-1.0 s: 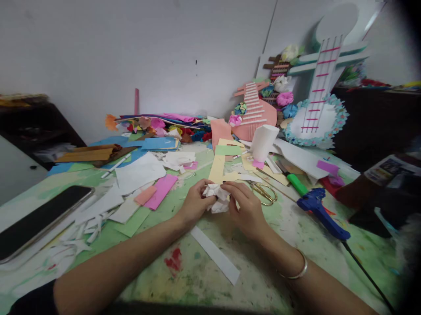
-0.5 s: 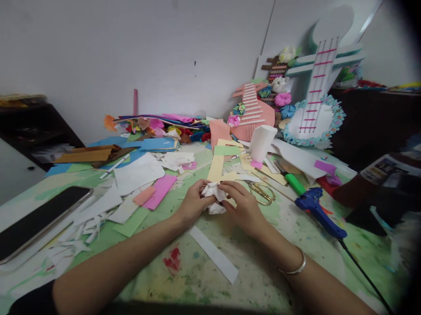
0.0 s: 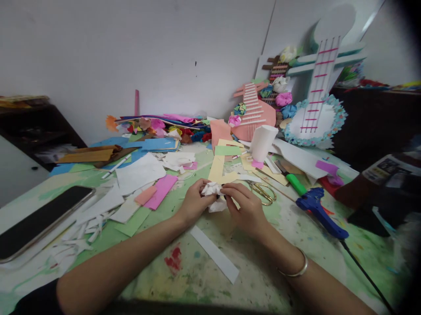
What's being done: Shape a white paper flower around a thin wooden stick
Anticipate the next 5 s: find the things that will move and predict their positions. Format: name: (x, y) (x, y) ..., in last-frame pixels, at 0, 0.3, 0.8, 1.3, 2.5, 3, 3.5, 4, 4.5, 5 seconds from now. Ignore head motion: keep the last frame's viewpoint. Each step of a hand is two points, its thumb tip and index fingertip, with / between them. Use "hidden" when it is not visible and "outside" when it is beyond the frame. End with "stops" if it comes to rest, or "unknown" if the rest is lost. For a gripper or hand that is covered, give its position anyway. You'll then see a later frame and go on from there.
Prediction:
white paper flower: (214, 197) (212, 194) (206, 195) (206, 197) (213, 210) (212, 211) (216, 209) (207, 215) (209, 214) (211, 213)
thin wooden stick: (273, 186) (273, 186) (267, 177) (260, 174) (219, 189) stops
left hand: (219, 197)/(215, 187) (218, 194)/(213, 185) (211, 189)/(211, 175) (208, 189)/(213, 187) (213, 192)/(217, 189) (215, 193)/(217, 190) (214, 191)/(218, 191) (219, 195)/(219, 192) stops
right hand: (230, 196)/(220, 192) (234, 193)/(224, 189) (272, 179)/(265, 172) (267, 180)/(264, 178) (232, 194)/(215, 183) (234, 195)/(212, 185) (231, 193)/(212, 186) (227, 194)/(210, 188) stops

